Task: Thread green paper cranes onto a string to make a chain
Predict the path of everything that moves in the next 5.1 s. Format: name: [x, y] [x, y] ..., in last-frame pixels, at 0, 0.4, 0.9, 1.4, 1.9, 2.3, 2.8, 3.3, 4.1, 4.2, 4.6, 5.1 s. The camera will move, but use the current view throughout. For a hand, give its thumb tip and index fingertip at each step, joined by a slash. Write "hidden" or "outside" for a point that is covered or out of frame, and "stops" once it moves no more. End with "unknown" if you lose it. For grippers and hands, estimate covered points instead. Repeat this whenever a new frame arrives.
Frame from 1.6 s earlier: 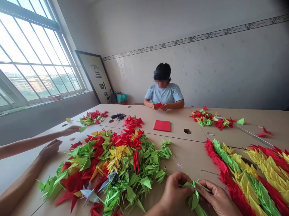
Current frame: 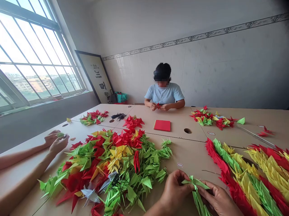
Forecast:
string of green paper cranes: [196, 194] [197, 195] [197, 196] [197, 195] [196, 194] [196, 192] [198, 190] [198, 191] [197, 189] [198, 189] [193, 187] [194, 188]
left hand: [200, 187]/[188, 181] [201, 189]/[187, 181] [199, 187]/[187, 181] [199, 184]/[186, 179] [197, 182]/[187, 177] [200, 187]/[187, 179] [201, 189]/[188, 172] [201, 193]/[193, 176] [193, 182]/[199, 184] [194, 186]/[197, 184] [193, 184]/[197, 181] [200, 189]/[201, 192]
right hand: [194, 188]/[191, 188] [193, 188]/[191, 189] [195, 188]/[194, 190] [194, 190]/[192, 187] [194, 187]/[194, 188] [194, 188]/[193, 188] [198, 183]/[195, 183] [204, 178]/[204, 181] [207, 177]/[204, 177] [208, 177]/[205, 176] [203, 177]/[202, 170] [200, 179]/[202, 170]

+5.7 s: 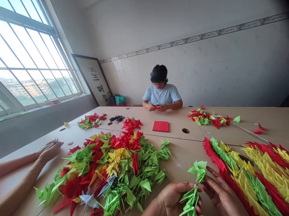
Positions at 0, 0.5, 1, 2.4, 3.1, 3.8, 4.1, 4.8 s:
string of green paper cranes: [195, 187] [196, 188] [191, 186] [203, 187] [200, 188] [201, 185] [195, 187] [187, 181]
left hand: [190, 184]/[201, 189] [193, 179]/[201, 185] [190, 180]/[194, 177] outside/[191, 191] outside/[183, 195] outside/[194, 205] [197, 196]/[192, 190] [190, 190]/[187, 182]
right hand: [206, 177]/[206, 168] [200, 179]/[199, 174] [196, 188]/[192, 179] [206, 184]/[206, 169] [206, 187]/[204, 168] [204, 186]/[202, 168] [199, 192]/[194, 173] [188, 192]/[187, 176]

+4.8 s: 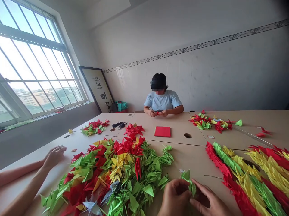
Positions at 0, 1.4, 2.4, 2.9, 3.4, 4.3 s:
string of green paper cranes: [191, 186] [192, 193] [194, 196] stops
left hand: [194, 196]/[191, 187] [193, 199]/[190, 193] [198, 196]/[192, 194] [199, 198]/[191, 194] [190, 197]/[193, 196] [195, 196]/[190, 191]
right hand: [192, 197]/[191, 182] [199, 199]/[191, 190] [196, 197]/[200, 204] [196, 197]/[198, 202] stops

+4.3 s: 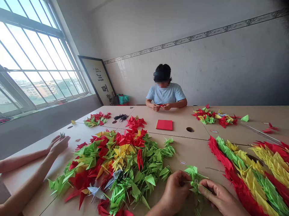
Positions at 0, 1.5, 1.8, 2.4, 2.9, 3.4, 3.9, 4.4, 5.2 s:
left hand: [195, 186]/[191, 182] [196, 190]/[189, 184] [197, 185]/[186, 181] [199, 186]/[189, 180] [197, 208]/[195, 172] [192, 182]/[185, 168] [194, 184]/[185, 169] [201, 193]/[189, 173] [200, 194]/[191, 176]
right hand: [195, 187]/[198, 191] [196, 190]/[198, 194] [195, 188]/[196, 192] [197, 188]/[197, 190] [202, 180]/[202, 185] [198, 183]/[194, 176] [198, 184]/[198, 181] [196, 191]/[198, 192] [196, 191]/[202, 197]

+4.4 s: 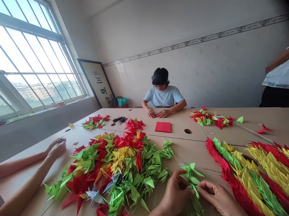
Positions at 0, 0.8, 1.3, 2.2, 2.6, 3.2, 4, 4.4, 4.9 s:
left hand: [199, 195]/[188, 174] [199, 195]/[189, 177] [198, 190]/[191, 178] [202, 196]/[192, 178] [194, 188]/[186, 175] [192, 182]/[188, 179] [193, 183]/[188, 175] [202, 193]/[193, 182] [194, 185]/[189, 181]
right hand: [195, 192]/[196, 194] [194, 193]/[201, 198] [195, 190]/[196, 194] [204, 176]/[204, 181] [202, 176]/[200, 163] [194, 195]/[189, 183] [198, 187]/[203, 192] [198, 183]/[203, 189] [197, 182]/[203, 190]

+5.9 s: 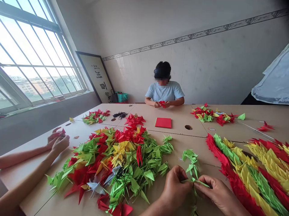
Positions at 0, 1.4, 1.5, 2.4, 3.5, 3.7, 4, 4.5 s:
string of green paper cranes: [193, 178] [191, 182] [191, 182] [193, 180] [193, 181] [194, 183] [194, 185] [196, 186]
left hand: [194, 183]/[185, 179] [194, 183]/[185, 165] [196, 185]/[186, 166] [199, 186]/[188, 165] [200, 187]/[186, 168] [200, 184]/[191, 179] [199, 188]/[197, 184] [206, 192]/[195, 187]
right hand: [193, 184]/[197, 189] [197, 178]/[195, 171] [197, 180]/[194, 176] [198, 180]/[200, 183] [195, 188]/[200, 190] [196, 185]/[198, 187] stops

